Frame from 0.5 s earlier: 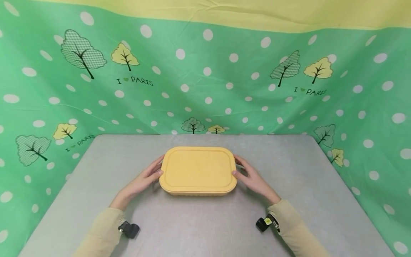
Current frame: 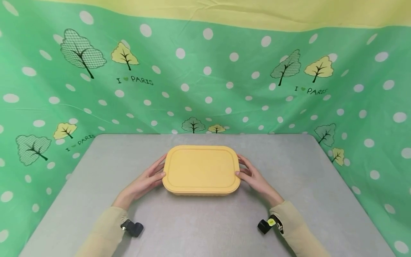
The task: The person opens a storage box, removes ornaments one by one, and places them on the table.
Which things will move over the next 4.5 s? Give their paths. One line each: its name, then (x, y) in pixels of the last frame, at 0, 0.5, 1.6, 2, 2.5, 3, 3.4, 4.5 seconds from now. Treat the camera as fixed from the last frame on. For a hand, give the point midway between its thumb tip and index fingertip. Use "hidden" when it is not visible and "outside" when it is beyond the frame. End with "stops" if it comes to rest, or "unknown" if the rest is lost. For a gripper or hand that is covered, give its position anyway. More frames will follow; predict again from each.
yellow box lid: (201, 168) (202, 168) (202, 161) (203, 150) (202, 136) (202, 127) (203, 124) (204, 143)
left hand: (162, 165) (163, 165) (161, 158) (164, 146) (164, 135) (166, 126) (168, 123) (172, 144)
right hand: (233, 163) (235, 163) (237, 156) (238, 148) (235, 136) (233, 128) (233, 125) (231, 145)

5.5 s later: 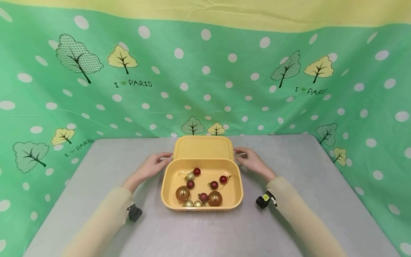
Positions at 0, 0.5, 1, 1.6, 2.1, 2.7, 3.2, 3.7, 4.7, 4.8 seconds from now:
large gold ball ornament: (215, 199) (215, 199) (215, 199) (216, 206) (211, 196) (231, 172) (248, 166) stops
left hand: (167, 157) (169, 178) (172, 184) (170, 184) (170, 182) (171, 181) stops
right hand: (233, 154) (233, 168) (223, 185) (209, 198) (204, 189) (225, 167) (245, 163) (249, 161) stops

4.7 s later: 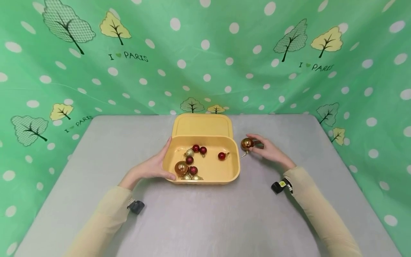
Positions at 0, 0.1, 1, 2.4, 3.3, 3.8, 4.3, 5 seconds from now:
small shiny red ornament: (222, 156) (222, 156) (222, 156) (222, 156) (210, 161) (204, 162) (205, 158) (218, 149)
right hand: (247, 142) (247, 142) (234, 140) (209, 150) (205, 164) (201, 167) (199, 159) (215, 149)

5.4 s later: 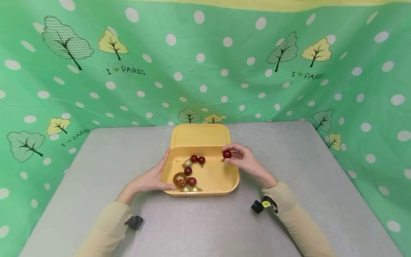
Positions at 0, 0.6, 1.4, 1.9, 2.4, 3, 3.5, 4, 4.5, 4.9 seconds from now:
small shiny red ornament: (227, 154) (243, 151) (257, 151) (256, 152) stops
right hand: (222, 156) (239, 152) (254, 151) (253, 152) (251, 153) (253, 153) (258, 145) (235, 154) (210, 171) (198, 181)

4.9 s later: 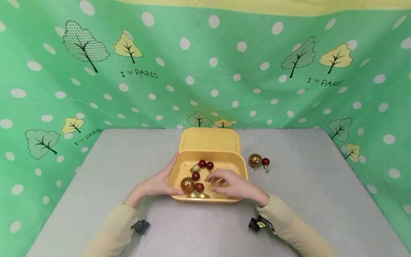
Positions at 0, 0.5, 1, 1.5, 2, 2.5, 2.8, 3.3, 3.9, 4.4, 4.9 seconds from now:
small dark red ornament: (200, 187) (200, 187) (200, 187) (200, 187) (201, 188) (202, 183) (208, 179) (224, 171) (242, 166) (260, 167) (274, 165)
right hand: (207, 187) (201, 189) (199, 189) (196, 190) (198, 190) (200, 184) (206, 180) (222, 172) (240, 166) (259, 167) (274, 165)

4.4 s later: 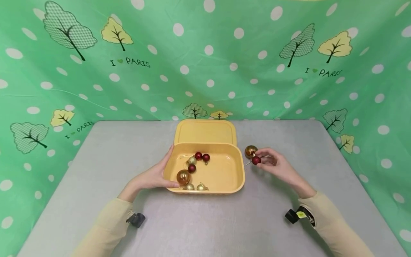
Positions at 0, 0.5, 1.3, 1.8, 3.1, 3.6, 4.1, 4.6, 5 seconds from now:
small dark red ornament: (256, 160) (270, 158) stops
right hand: (255, 160) (270, 158) (268, 158) (268, 157) (267, 156) (267, 156) (269, 148) (252, 150) (238, 156)

